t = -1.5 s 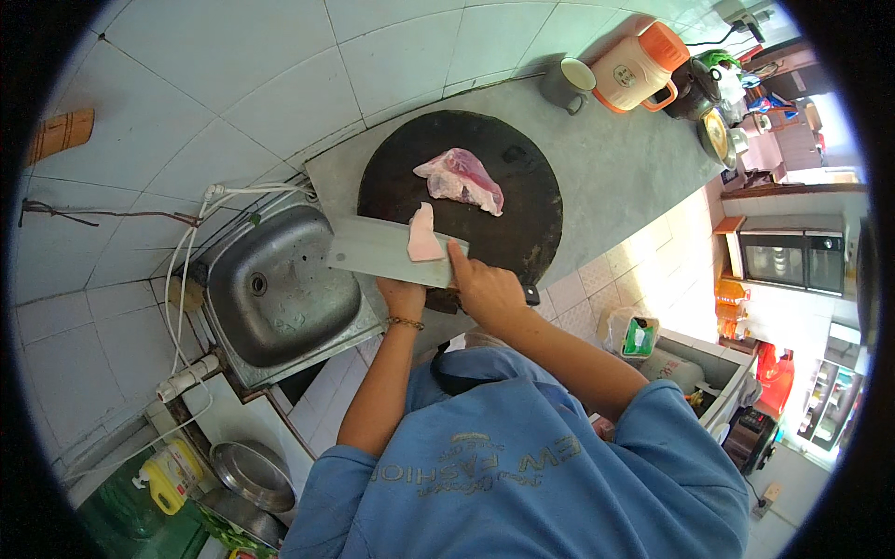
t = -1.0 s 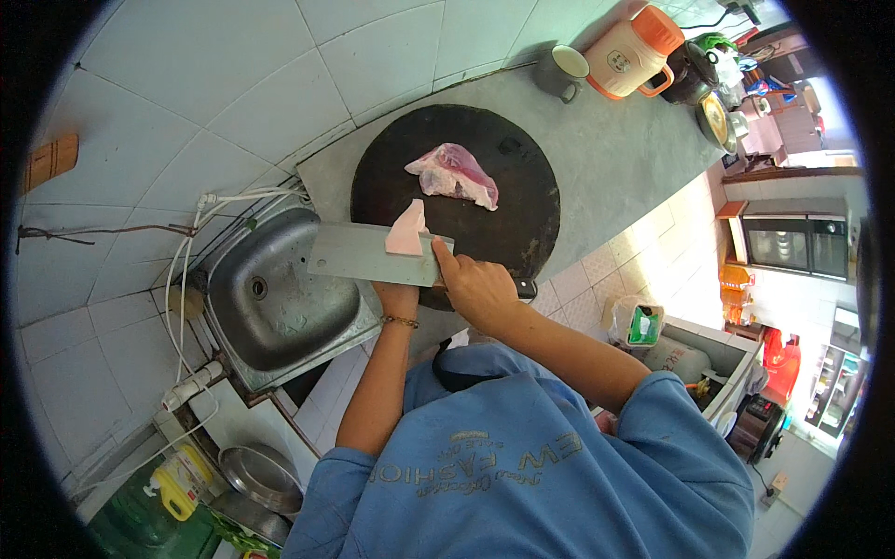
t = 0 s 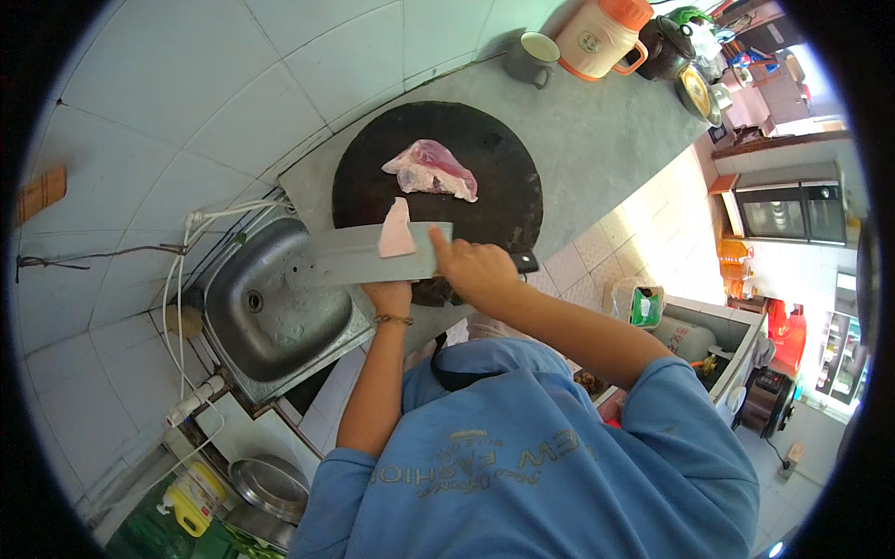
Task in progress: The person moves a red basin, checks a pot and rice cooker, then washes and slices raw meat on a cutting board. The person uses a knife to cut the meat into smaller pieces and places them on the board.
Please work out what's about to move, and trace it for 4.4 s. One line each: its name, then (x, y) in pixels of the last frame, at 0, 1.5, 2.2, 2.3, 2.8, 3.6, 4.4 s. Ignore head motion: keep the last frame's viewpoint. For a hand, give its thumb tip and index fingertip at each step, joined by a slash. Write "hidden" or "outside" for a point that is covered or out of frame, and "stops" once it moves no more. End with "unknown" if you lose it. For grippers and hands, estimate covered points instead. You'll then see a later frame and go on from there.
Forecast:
steel cleaver with black handle: (366, 254) (390, 233) (425, 191) (424, 197) (416, 248) (402, 240) (362, 188)
pale fatty pork piece: (397, 235) (411, 264) (410, 235) (410, 235) (408, 257) (403, 258) (375, 246)
pale strip of pork skin: (397, 229) (419, 224) (431, 188) (432, 189) (409, 212) stops
left hand: (395, 248)/(387, 245) (398, 250)/(394, 236) (423, 241)/(403, 221) (424, 240)/(405, 219) (422, 278)/(393, 239) (425, 286)/(397, 241) (388, 269)/(367, 237)
right hand: (443, 270)/(439, 230) (456, 263)/(451, 224) (464, 251)/(467, 245) (466, 255)/(467, 246) (471, 308)/(472, 283) (458, 298)/(456, 285) (404, 241)/(416, 249)

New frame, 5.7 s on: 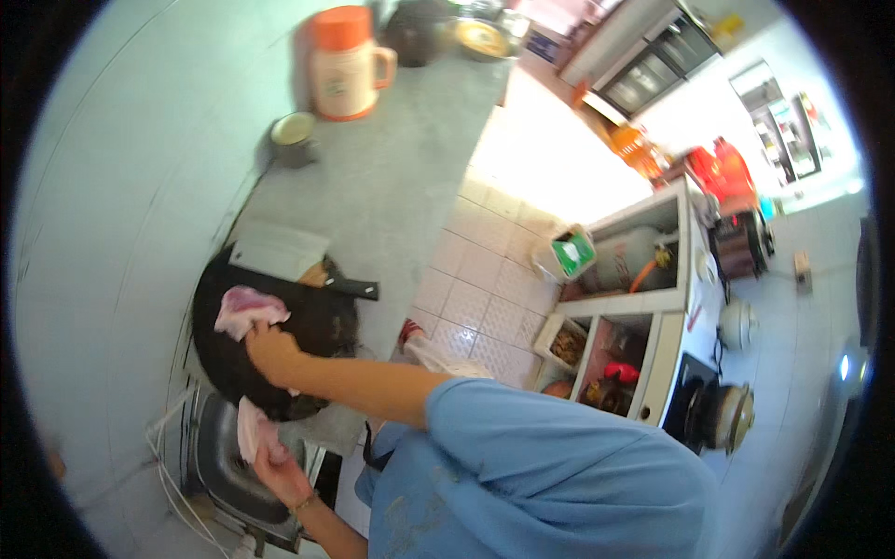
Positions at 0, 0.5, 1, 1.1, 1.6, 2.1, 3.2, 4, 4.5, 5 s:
steel cleaver with black handle: (282, 253) (282, 253) (282, 253) (282, 253) (282, 253) (282, 253) (282, 253) (282, 253) (275, 255) (300, 253)
pale fatty pork piece: (257, 432) (247, 387) (256, 376) (256, 386) (264, 379) (263, 388) (274, 384) (283, 377) (292, 365) (327, 372)
pale strip of pork skin: (354, 343) (441, 331) (576, 247) (576, 247) (576, 247) (576, 247) hidden hidden hidden hidden
left hand: (258, 448)/(259, 437) (240, 401)/(243, 391) (249, 393)/(251, 381) (248, 403)/(250, 390) (263, 391)/(254, 385) (260, 388)/(254, 380) (258, 344)/(259, 341) (285, 384)/(286, 397) (249, 366)/(223, 377) (299, 370)/(274, 387)
right hand: (262, 349)/(260, 334) (458, 333)/(454, 323) (548, 292)/(553, 287) (513, 327)/(516, 319) (473, 302)/(473, 295) (448, 157)/(441, 154) (411, 27)/(402, 29) (357, 294)/(340, 269) (331, 286)/(337, 261) (364, 255)/(368, 237)

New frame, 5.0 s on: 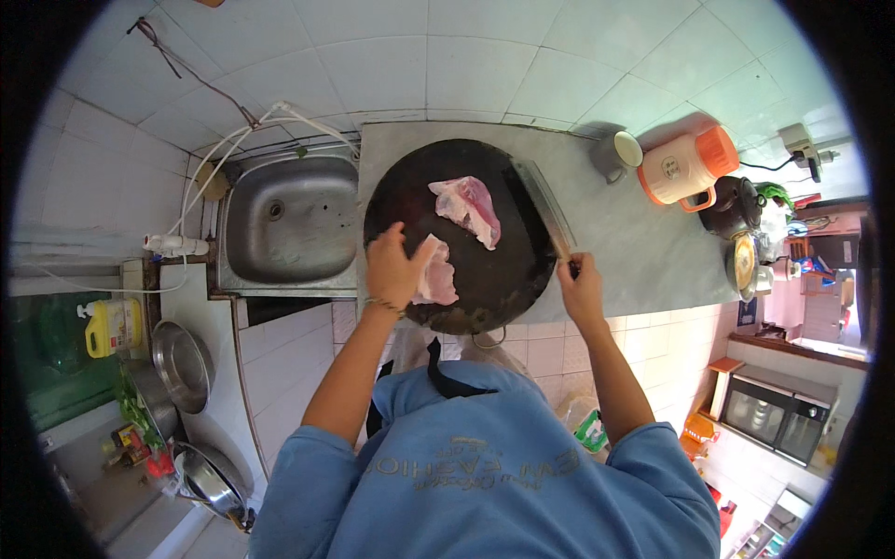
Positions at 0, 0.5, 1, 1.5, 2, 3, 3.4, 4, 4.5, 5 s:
steel cleaver with black handle: (543, 207) (541, 223) (485, 203) (444, 231) (471, 212) (455, 251) (441, 243) (422, 245) (396, 229) (415, 208)
pale fatty pork piece: (435, 273) (461, 260) (430, 232) (431, 233) (433, 236) (428, 240) (430, 242) (430, 245) (429, 243) (423, 246)
left hand: (430, 246)/(396, 226) (453, 246)/(439, 238) (453, 263)/(451, 240) (462, 260)/(457, 241) (453, 262)/(442, 249) (442, 265)/(435, 252) (443, 267)/(435, 255) (444, 269)/(436, 257) (444, 272)/(438, 261) (438, 268)/(434, 253)
right hand: (559, 263)/(572, 259) (547, 299)/(558, 274) (530, 275)/(535, 258) (517, 267)/(519, 250) (523, 267)/(527, 255) (512, 287)/(515, 270) (503, 287)/(518, 275) (481, 284)/(496, 273) (459, 271)/(473, 263) (460, 248)/(477, 244)

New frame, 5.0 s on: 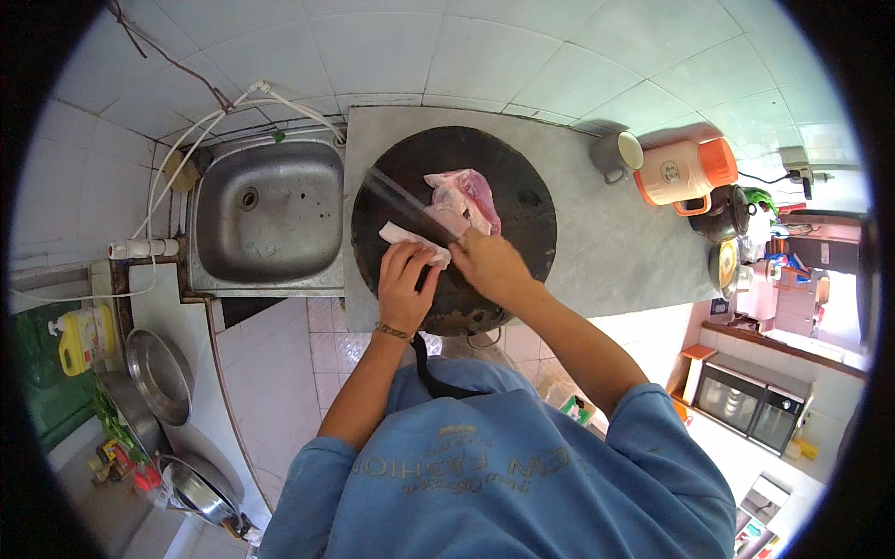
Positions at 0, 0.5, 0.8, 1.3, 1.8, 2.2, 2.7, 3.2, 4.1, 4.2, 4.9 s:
steel cleaver with black handle: (411, 205) (457, 197) (450, 209) (452, 270) (396, 234) (439, 260) (397, 244) (422, 251) (428, 260) (429, 277) (418, 260)
pale fatty pork piece: (415, 243) (431, 249) (428, 259) (432, 263) (426, 273) (434, 263) (434, 264) (433, 264) (430, 265) (429, 266) (423, 270)
large red and pink pork chunk: (467, 198) (487, 187) (474, 196) stops
lean pink pork slice: (447, 219) (478, 200) (463, 225) stops
left hand: (433, 268)/(430, 253) (420, 260)/(417, 243) (423, 269)/(407, 257) (439, 273)/(432, 260) (439, 275)/(432, 263) (439, 276)/(434, 267) (438, 273)/(434, 268) (437, 278)/(432, 270) (431, 282)/(428, 268) (430, 282)/(427, 265) (424, 278)/(417, 269)
right hand: (457, 248)/(473, 242) (502, 241)/(515, 238) (493, 257)/(504, 250) (509, 312)/(516, 301) (452, 278)/(464, 273) (498, 302)/(511, 296) (456, 285)/(469, 275) (480, 292)/(492, 281) (488, 299)/(500, 292) (489, 310)/(501, 301) (479, 299)/(494, 293)

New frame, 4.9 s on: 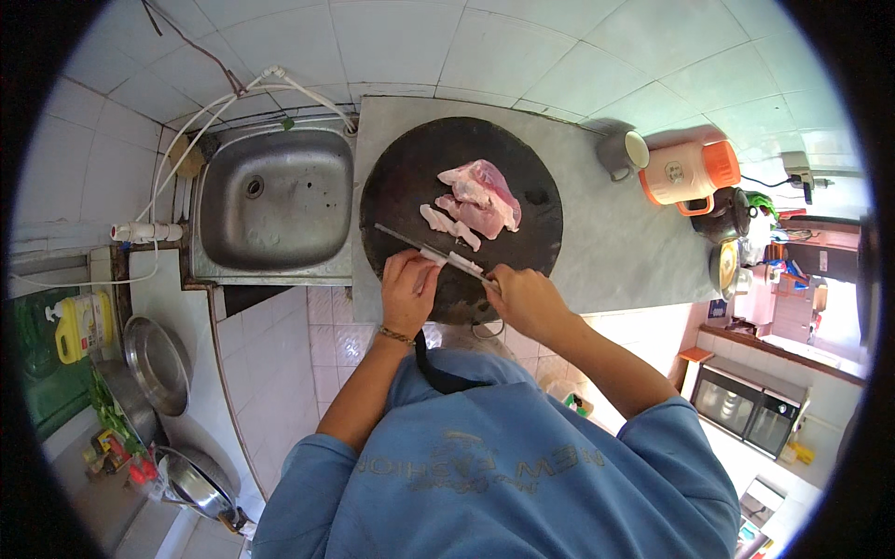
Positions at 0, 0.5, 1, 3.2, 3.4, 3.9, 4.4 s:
steel cleaver with black handle: (428, 250) (395, 240) (432, 226) (426, 249) (392, 227) (423, 243) (389, 236)
right hand: (488, 290)/(503, 285) (448, 279)/(463, 270) (488, 264)/(503, 264) (480, 286)/(495, 283) (444, 269)/(458, 264) (476, 284)/(493, 281) (437, 269)/(452, 264)

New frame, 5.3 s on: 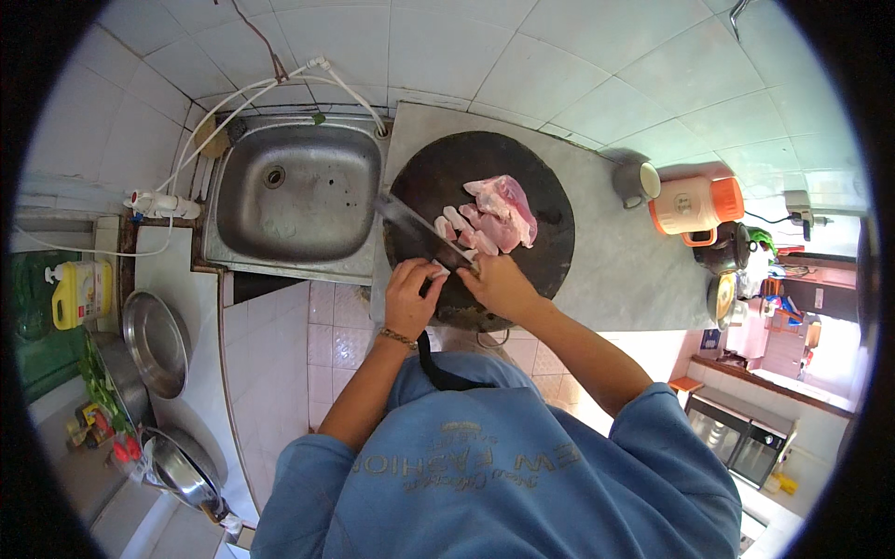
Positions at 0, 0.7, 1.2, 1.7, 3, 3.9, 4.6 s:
steel cleaver with black handle: (422, 232) (401, 249) (429, 273) (429, 261) (447, 248) (538, 191) hidden
left hand: (442, 277)/(435, 270) (435, 281)/(435, 275) (432, 282)/(430, 276) (431, 280)/(432, 274) (462, 304)/(467, 282) (442, 279)/(402, 269) (373, 440)/(370, 432)
right hand: (463, 274)/(478, 270) (450, 282)/(464, 274) (486, 306)/(498, 298) (475, 290)/(490, 289) (496, 290)/(511, 268) (556, 255)/(559, 230) (529, 213)/(519, 191)

